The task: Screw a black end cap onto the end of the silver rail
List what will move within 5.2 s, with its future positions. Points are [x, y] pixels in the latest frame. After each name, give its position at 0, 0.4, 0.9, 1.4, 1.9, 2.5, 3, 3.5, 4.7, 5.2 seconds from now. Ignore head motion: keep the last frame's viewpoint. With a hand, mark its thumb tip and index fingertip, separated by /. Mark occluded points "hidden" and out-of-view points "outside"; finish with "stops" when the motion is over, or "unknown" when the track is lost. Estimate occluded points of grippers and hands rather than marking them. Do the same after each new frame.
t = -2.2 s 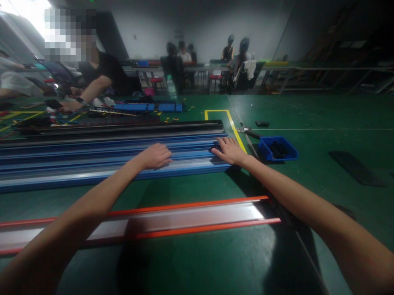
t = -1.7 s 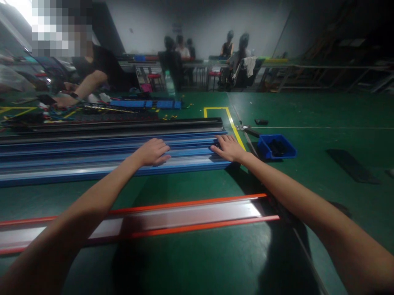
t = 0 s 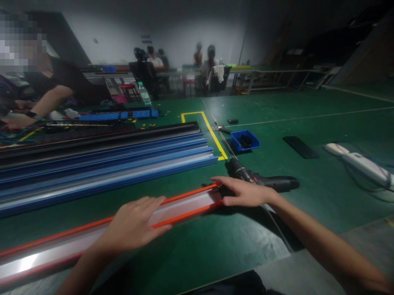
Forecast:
silver rail with orange edges: [117, 233] [112, 230] [117, 225] [99, 228] [97, 230] [91, 232] [92, 232] [95, 231] [103, 227] [111, 224]
black end cap: hidden hidden hidden hidden hidden hidden [211, 181] [210, 188] [241, 155] [261, 155]
left hand: [167, 226]/[166, 200] [154, 225]/[152, 200] [130, 228]/[134, 205] [131, 228]/[132, 203] [132, 228]/[133, 202] [134, 226]/[133, 203] [134, 226]/[132, 204] [132, 229]/[131, 204] [129, 228]/[128, 207] unknown
right hand: [222, 202]/[210, 179] [212, 211]/[204, 180] [246, 151]/[241, 148] [243, 139]/[245, 138] [246, 138]/[249, 137] [254, 133]/[256, 134] [216, 177]/[209, 173] [213, 186]/[206, 181] [238, 162]/[234, 148] [257, 152]/[257, 152]

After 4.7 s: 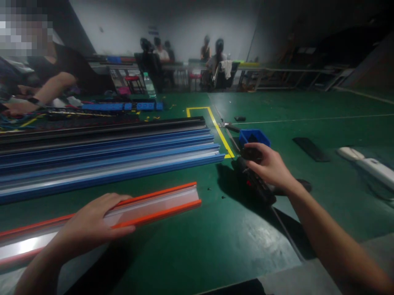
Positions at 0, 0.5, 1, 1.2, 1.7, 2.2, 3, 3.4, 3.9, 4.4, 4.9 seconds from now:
silver rail with orange edges: [102, 220] [110, 218] [117, 216] [116, 216] [106, 221] stops
black end cap: [251, 153] [271, 155] [279, 169] [284, 166] [260, 132] hidden hidden hidden hidden hidden hidden
black end cap: hidden hidden hidden hidden hidden hidden [249, 136] [255, 132] [251, 133] [213, 170] [217, 175]
right hand: [247, 161]/[244, 146] [267, 152]/[266, 151] [276, 172]/[277, 167] [285, 167]/[280, 165] [262, 136]/[260, 128] [251, 144]/[248, 141] [251, 144]/[241, 135] [251, 138]/[251, 128] [249, 139]/[249, 126] [219, 183]/[212, 163] [220, 187]/[209, 168]

